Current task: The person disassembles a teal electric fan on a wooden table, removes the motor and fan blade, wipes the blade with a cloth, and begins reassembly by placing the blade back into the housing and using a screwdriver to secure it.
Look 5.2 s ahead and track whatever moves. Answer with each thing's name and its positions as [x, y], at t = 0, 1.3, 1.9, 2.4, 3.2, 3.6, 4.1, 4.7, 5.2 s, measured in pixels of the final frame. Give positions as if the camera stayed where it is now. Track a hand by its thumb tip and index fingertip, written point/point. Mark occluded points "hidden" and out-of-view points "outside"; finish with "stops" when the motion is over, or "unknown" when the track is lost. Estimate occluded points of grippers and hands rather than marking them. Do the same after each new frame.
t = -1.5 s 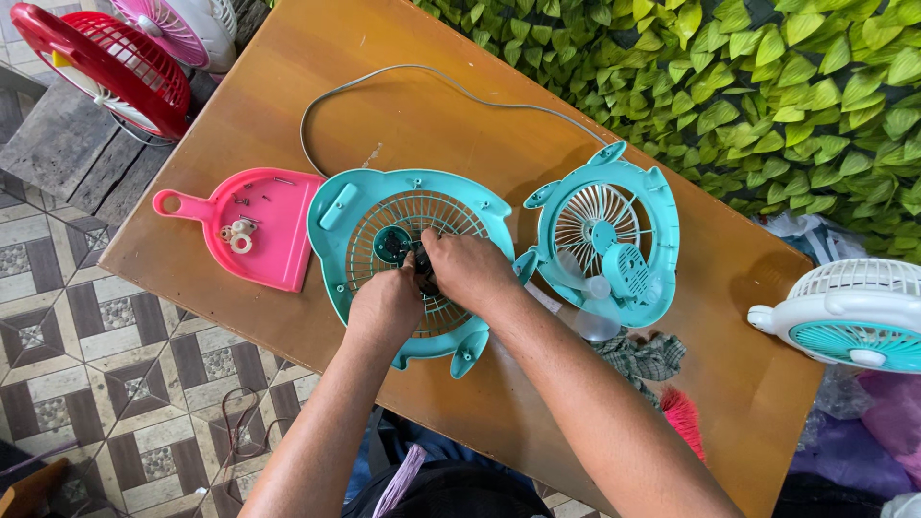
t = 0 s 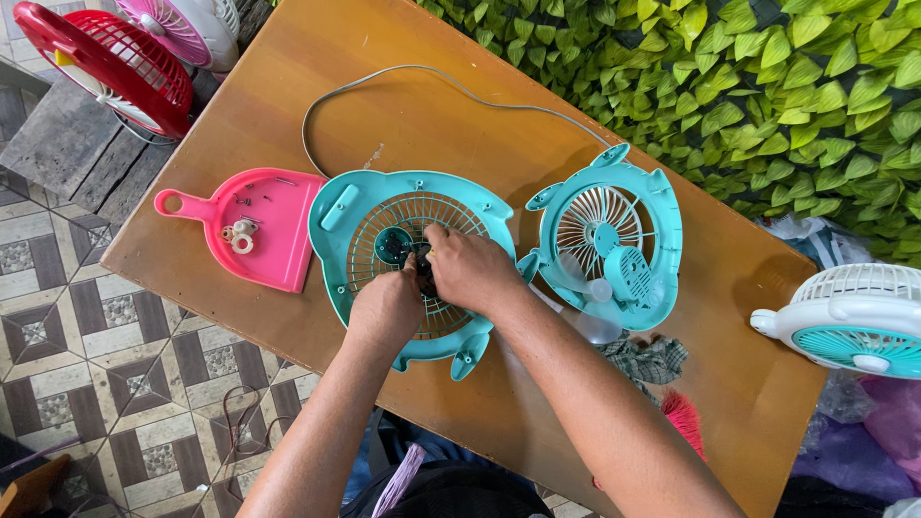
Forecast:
teal rear fan housing with black motor: [414, 266] [415, 267] [422, 269] [427, 270] [434, 287] [434, 287] [416, 282] stops
yellow and black screwdriver: hidden [525, 314] [550, 395] [552, 398] [533, 446] [541, 396] [449, 318] [444, 308] [437, 306]
left hand: [406, 286]/[410, 250] [421, 280]/[410, 260] [427, 284]/[409, 286] [431, 285]/[409, 279] [486, 414]/[481, 449] [318, 356]/[338, 353] [379, 362]/[381, 381] [324, 319]/[349, 342] [328, 317]/[353, 339]
right hand: [434, 261]/[443, 249] [507, 311]/[507, 313] [534, 393]/[535, 393] [535, 392]/[534, 394] [511, 436]/[516, 423] [517, 386]/[522, 378] [438, 317]/[444, 304] [434, 307]/[442, 298] [430, 305]/[439, 296]

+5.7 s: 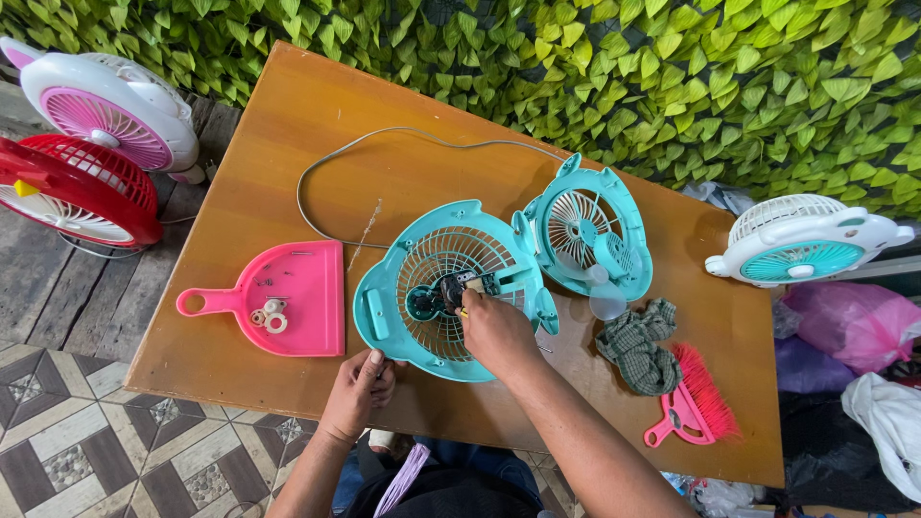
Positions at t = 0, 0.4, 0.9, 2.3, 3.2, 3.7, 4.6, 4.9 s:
yellow and black screwdriver: [463, 311] [478, 299] [495, 288] [513, 290] [485, 288] [491, 292] hidden hidden
right hand: [464, 315]/[472, 309] [463, 304]/[480, 302] [486, 289]/[500, 292] [497, 290]/[510, 289] [488, 299]/[501, 295] [483, 292]/[504, 275] [496, 314]/[484, 297] [487, 304]/[502, 302]

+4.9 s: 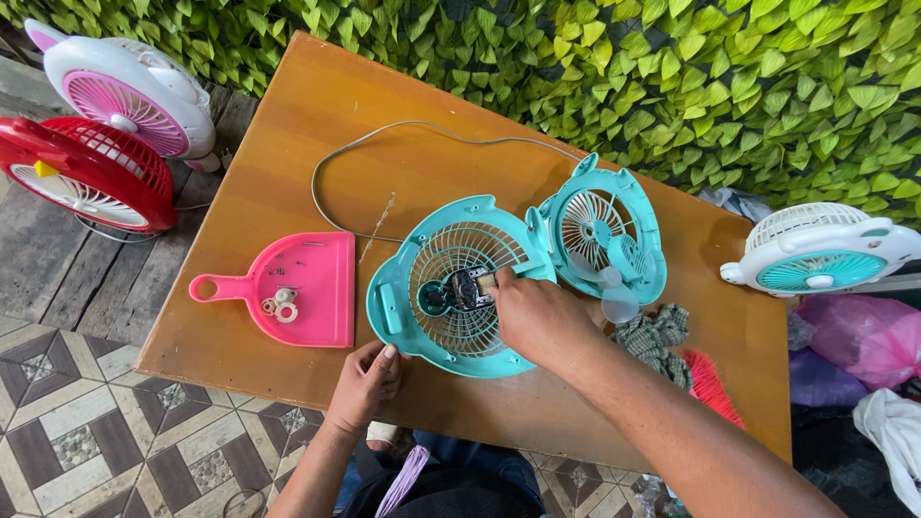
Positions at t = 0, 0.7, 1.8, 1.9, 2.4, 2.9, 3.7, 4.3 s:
right hand: [498, 300]/[513, 300] [496, 305]/[509, 303] [518, 310]/[515, 300] [506, 310]/[503, 295] stops

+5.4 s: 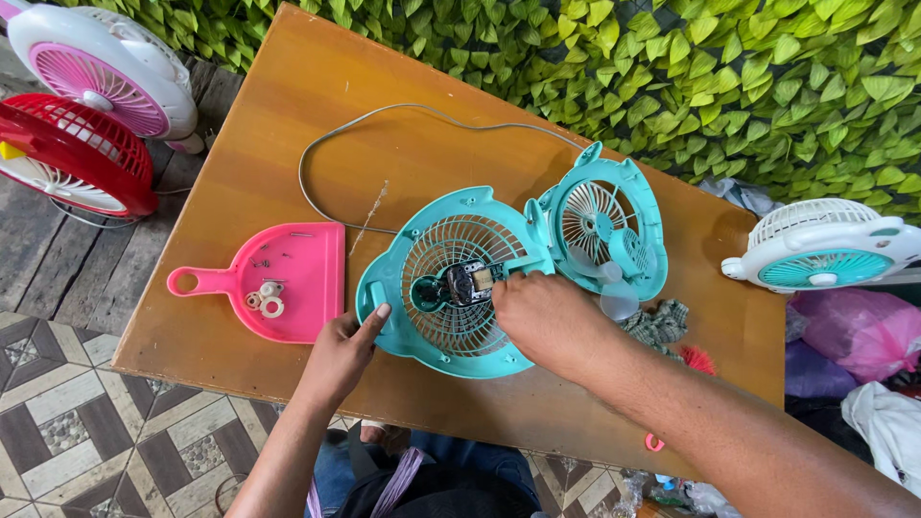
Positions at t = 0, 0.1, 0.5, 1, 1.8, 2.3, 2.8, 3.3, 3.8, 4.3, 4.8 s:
yellow and black screwdriver: hidden hidden hidden [581, 294] [563, 344] [563, 345] [563, 344] [622, 308] [510, 258] [500, 254] hidden
left hand: [386, 310]/[379, 343] [389, 305]/[381, 341] [388, 315]/[386, 343] [337, 327]/[352, 321] [462, 249]/[466, 241] [464, 252]/[461, 247] [468, 263]/[468, 241] [328, 305]/[335, 309] [356, 341]/[376, 347] [359, 345]/[377, 353] [363, 347]/[378, 344]
right hand: [522, 316]/[517, 304] [525, 327]/[518, 310] [504, 279]/[534, 310] [595, 294]/[576, 314] [574, 350]/[555, 355] [573, 349]/[556, 353] [569, 350]/[555, 354] [612, 309]/[614, 303] [497, 260]/[507, 252] [488, 259]/[499, 250] [475, 261]/[491, 257]

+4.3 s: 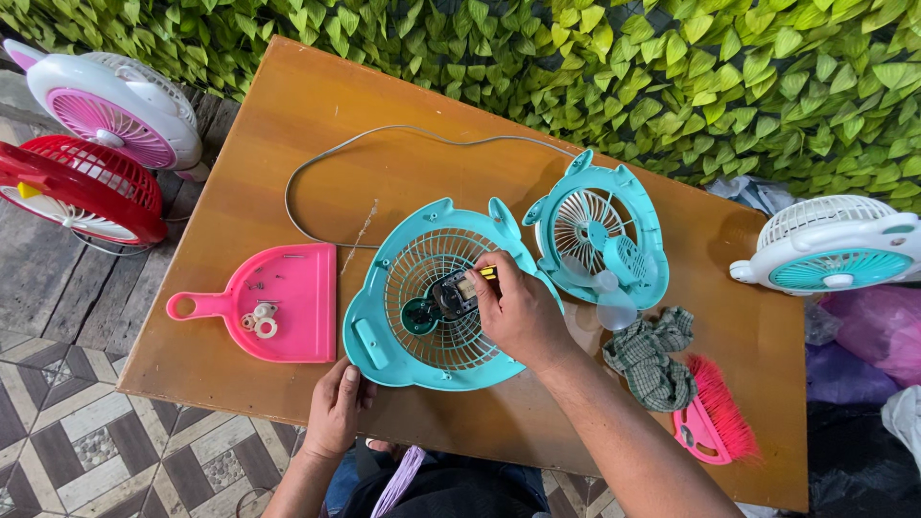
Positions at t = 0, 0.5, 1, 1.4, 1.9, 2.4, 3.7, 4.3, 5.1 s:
left hand: [354, 366]/[374, 373] [357, 368]/[374, 365] [363, 373]/[373, 373] [364, 372]/[370, 375] [370, 373]/[374, 366] [374, 371]/[376, 373] [362, 365]/[359, 334] [389, 347]/[376, 338] [389, 346]/[376, 340]
right hand: [472, 278]/[482, 269] [461, 281]/[477, 276] [458, 265]/[476, 255] [459, 273]/[476, 264] [454, 274]/[466, 249] [456, 284]/[451, 261] [441, 283]/[443, 268] [452, 279]/[466, 266] [465, 283]/[445, 243]

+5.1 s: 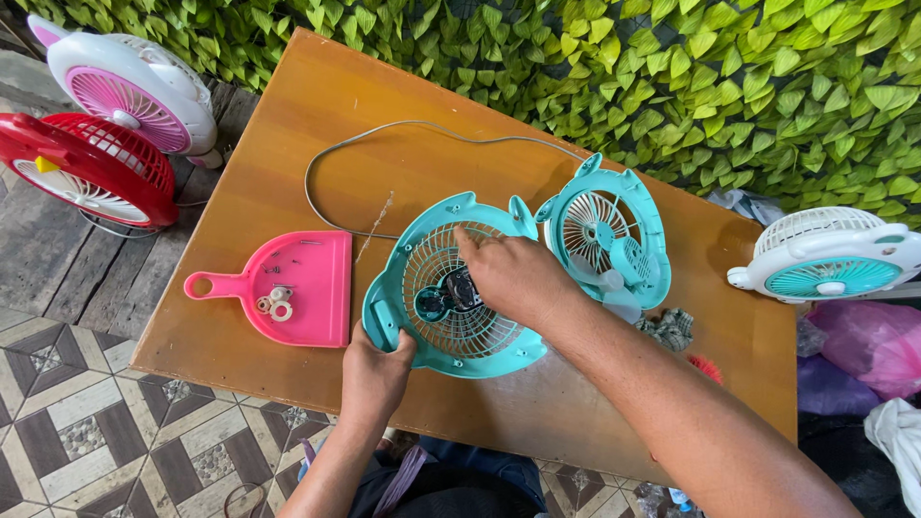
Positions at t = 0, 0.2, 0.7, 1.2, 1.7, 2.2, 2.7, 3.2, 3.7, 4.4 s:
teal rear fan housing with black motor: [459, 289] [457, 289] [457, 290] [458, 289] [457, 291] [437, 301] [456, 293] stops
right hand: [484, 268]/[465, 229] [480, 267]/[488, 249] [465, 270]/[476, 259] [486, 273]/[489, 270] [489, 269]/[480, 258] [488, 268]/[490, 259] [501, 257]/[507, 264] [513, 306]/[516, 300] [513, 304]/[518, 302] [501, 314]/[515, 312]

